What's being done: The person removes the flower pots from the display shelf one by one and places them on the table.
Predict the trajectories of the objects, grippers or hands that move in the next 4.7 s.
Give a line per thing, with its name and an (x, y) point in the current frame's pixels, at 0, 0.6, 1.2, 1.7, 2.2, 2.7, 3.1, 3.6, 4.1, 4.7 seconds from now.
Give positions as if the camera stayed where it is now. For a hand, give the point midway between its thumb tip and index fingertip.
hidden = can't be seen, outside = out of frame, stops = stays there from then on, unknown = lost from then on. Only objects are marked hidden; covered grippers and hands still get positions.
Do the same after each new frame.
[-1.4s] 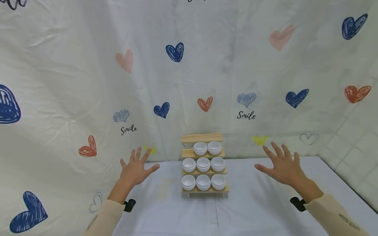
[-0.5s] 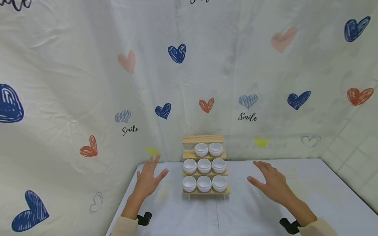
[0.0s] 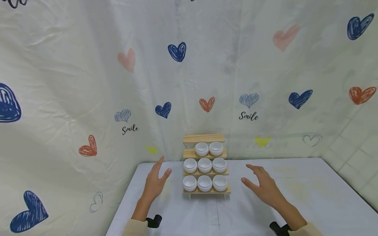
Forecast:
left hand: (172, 164) (177, 162) (180, 160) (183, 161) (187, 163) stops
right hand: (249, 172) (242, 173) (236, 175) (230, 179) (227, 182) stops

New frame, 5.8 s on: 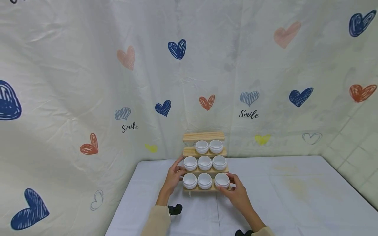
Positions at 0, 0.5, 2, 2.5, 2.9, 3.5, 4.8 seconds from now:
small white flower pot: (221, 180) (223, 179) (229, 179) (237, 178) (239, 179) (242, 177) (242, 169)
right hand: (227, 181) (228, 179) (233, 179) (241, 179) (244, 179) (247, 178) (247, 170)

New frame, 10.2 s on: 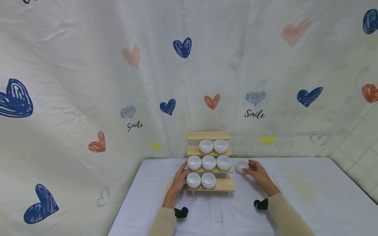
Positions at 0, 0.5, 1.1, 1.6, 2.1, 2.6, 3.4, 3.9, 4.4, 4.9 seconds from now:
right hand: (252, 165) (258, 168) (245, 172) (231, 179) (222, 182) (215, 181) stops

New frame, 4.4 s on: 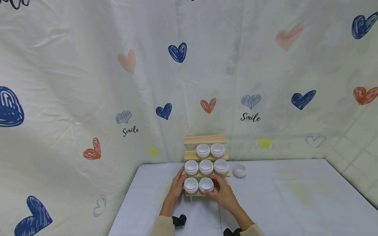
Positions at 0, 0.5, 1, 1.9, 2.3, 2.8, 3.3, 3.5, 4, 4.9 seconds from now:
small white flower pot: (206, 185) (207, 185) (207, 185) (209, 184) (212, 186) (218, 187) (223, 187) (225, 187) (230, 185) (237, 183)
right hand: (211, 186) (211, 185) (212, 185) (213, 185) (215, 186) (222, 188) (227, 188) (229, 187) (235, 185) (242, 183)

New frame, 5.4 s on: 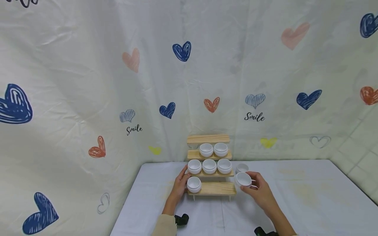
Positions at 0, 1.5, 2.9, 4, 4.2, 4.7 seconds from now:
small white flower pot: (243, 180) (258, 181) (258, 172) stops
right hand: (249, 180) (263, 182) (265, 171) stops

